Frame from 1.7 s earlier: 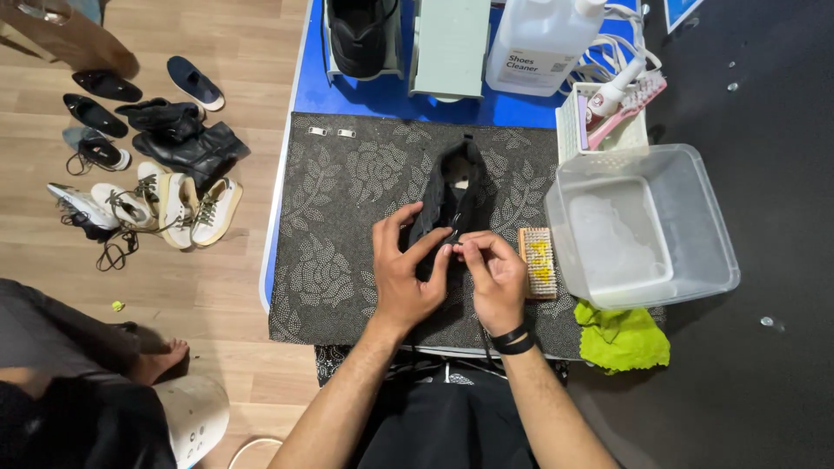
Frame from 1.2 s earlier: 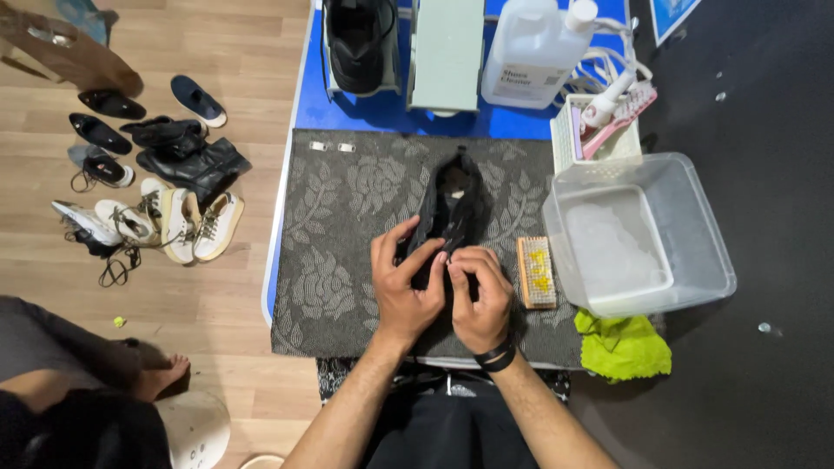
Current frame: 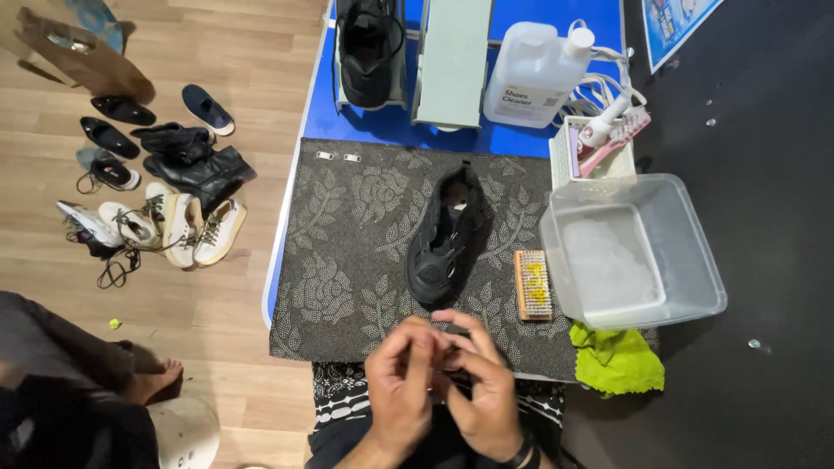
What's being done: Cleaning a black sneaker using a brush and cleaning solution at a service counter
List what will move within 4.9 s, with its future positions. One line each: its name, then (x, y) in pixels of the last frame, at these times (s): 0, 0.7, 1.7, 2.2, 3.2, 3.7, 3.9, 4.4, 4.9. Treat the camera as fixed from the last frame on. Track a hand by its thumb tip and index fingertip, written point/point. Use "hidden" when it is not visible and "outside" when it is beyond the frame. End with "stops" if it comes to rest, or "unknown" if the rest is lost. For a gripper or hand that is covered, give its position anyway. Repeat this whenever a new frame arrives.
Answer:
black sneaker: (446, 237) (446, 237) (446, 237) (446, 237) (446, 237) (451, 224) (454, 230) (440, 251) (426, 249)
black shoelace: (440, 352) (337, 379) (443, 415) (404, 335) (375, 160) stops
left hand: (425, 336)/(443, 350) (133, 315)/(193, 363) (462, 447)/(472, 391) (358, 314)/(370, 345) (471, 297)/(436, 226) (473, 285)/(435, 222) (470, 284)/(433, 224) (426, 290)/(412, 229) (376, 231)/(379, 218)
right hand: (435, 371)/(430, 374) (450, 404)/(444, 408) (466, 409)/(462, 403) (434, 373)/(423, 371) (486, 434)/outside unknown

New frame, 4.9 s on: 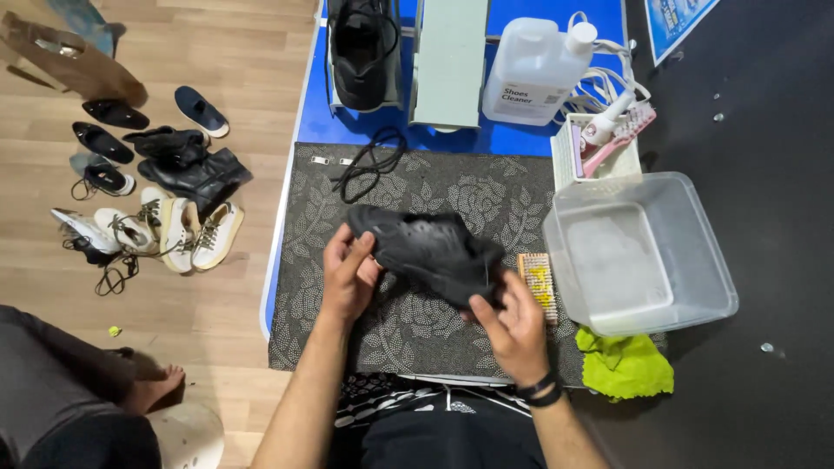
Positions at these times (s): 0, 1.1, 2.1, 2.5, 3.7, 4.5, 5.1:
black sneaker: (425, 254) (425, 267) (408, 252) (405, 261) (424, 249) (425, 256) (425, 257)
wooden scrub brush: (538, 285) (538, 285) (538, 285) (538, 285) (538, 285) (505, 304) (499, 323)
left hand: (373, 238)/(376, 224) (380, 250)/(370, 217) (330, 229)/(369, 204) (370, 232)/(388, 221) (382, 203)/(422, 204) (389, 205)/(426, 211) (388, 204)/(428, 209)
right hand: (475, 301)/(489, 271) (487, 291)/(501, 282) (497, 255)/(478, 238) (435, 313)/(439, 317) (517, 335)/(551, 311) (498, 334)/(524, 294) (492, 346)/(517, 317)

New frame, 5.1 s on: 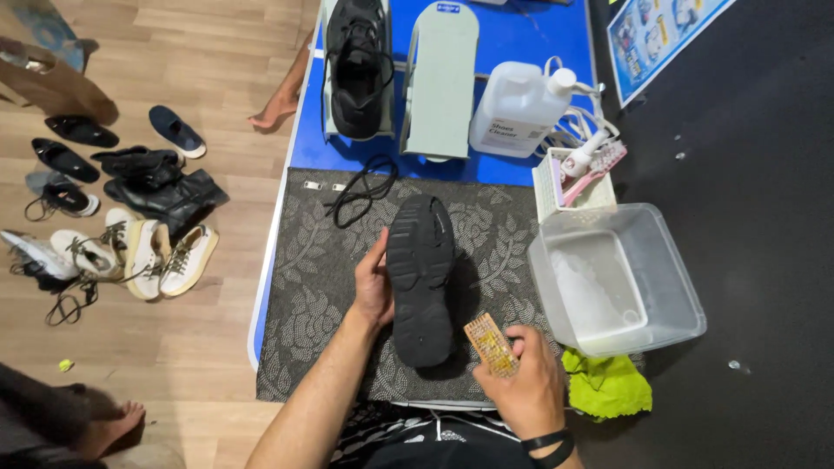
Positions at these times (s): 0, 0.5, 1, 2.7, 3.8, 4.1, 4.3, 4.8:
wooden scrub brush: (491, 345) (515, 361) (511, 368) (497, 326) (504, 323) (508, 321) (508, 321) (493, 347)
right hand: (485, 368)/(509, 339) (505, 371)/(524, 342) (492, 387)/(520, 367) (509, 316)/(510, 288) (499, 336)/(474, 283) (465, 337)/(463, 299) (479, 338)/(515, 304) (483, 366)/(497, 357)

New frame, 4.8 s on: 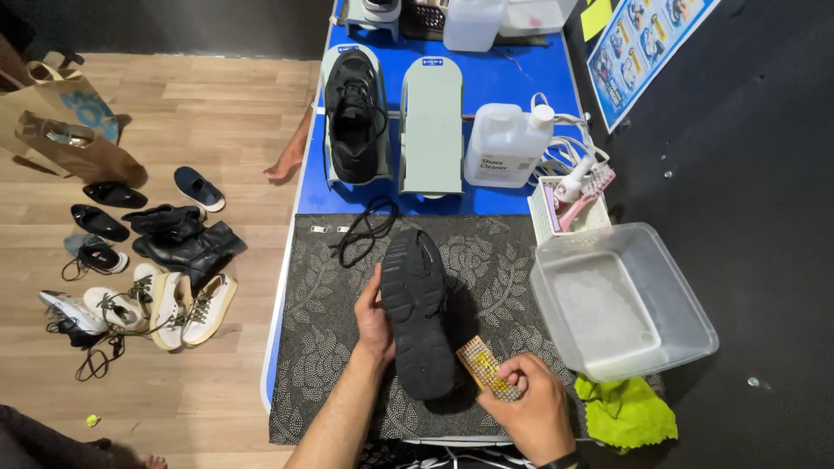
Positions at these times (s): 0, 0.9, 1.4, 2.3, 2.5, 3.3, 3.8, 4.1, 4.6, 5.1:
wooden scrub brush: (486, 369) (488, 372) (498, 389) (489, 397) (564, 377) (595, 299) (592, 298) (592, 299) (647, 273) (664, 290)
right hand: (487, 392)/(500, 382) (482, 420)/(525, 364) (498, 419)/(511, 380) (478, 408)/(477, 384) (555, 397)/(571, 360) (602, 315)/(597, 295) (598, 323)/(600, 308) (594, 315)/(596, 294) (643, 293)/(654, 261) (663, 307)/(682, 275)

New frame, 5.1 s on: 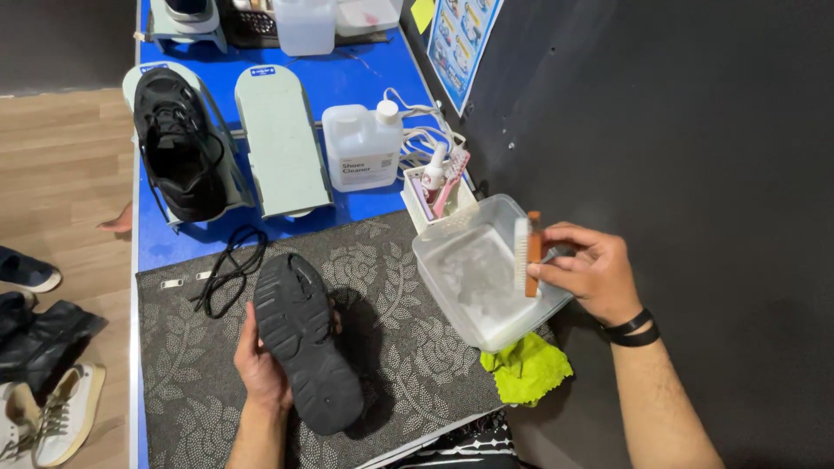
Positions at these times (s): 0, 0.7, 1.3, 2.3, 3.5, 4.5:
black sneaker: (308, 343) (311, 341) (337, 350) (322, 348) (326, 379) (318, 379)
wooden scrub brush: (528, 255) (533, 255) (526, 287) (533, 283) (351, 355) (325, 388)
left hand: (249, 305)/(309, 293) (253, 307)/(315, 299) (298, 306)/(339, 306) (285, 299)/(333, 292) (316, 309)/(342, 329) (330, 269)/(358, 323)
right hand: (531, 271)/(539, 238) (526, 273)/(547, 242) (525, 306)/(537, 276) (532, 307)/(553, 263) (333, 392)/(331, 356) (303, 422)/(299, 386)

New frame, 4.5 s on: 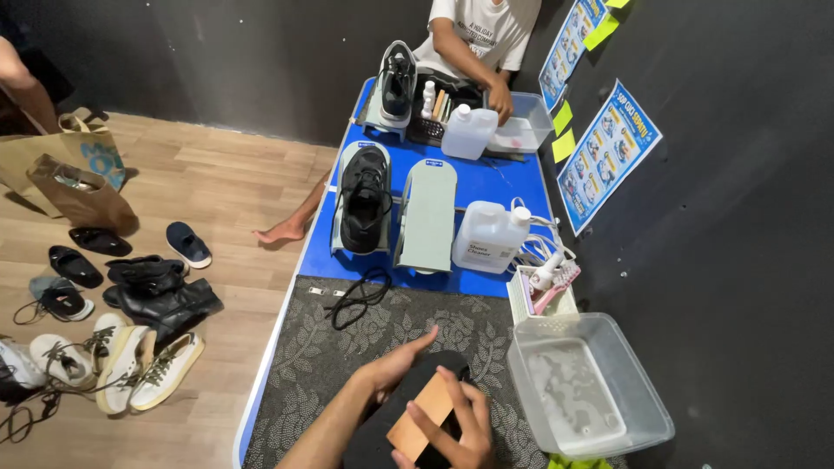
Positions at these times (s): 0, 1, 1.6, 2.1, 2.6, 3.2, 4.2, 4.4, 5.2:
wooden scrub brush: (424, 417) (407, 420) (409, 411) (458, 356) (427, 373) (402, 412) (447, 385) (423, 435) (402, 407)
left hand: (440, 325)/(447, 381) (447, 345)/(450, 377) stops
right hand: (395, 440)/(408, 405) (413, 430)/(428, 391) (385, 449)/(437, 383) (431, 371)/(449, 343) (400, 408)/(413, 372) (379, 458)/(390, 410) (420, 412)/(437, 380) outside/(409, 431) (376, 443)/(389, 401)

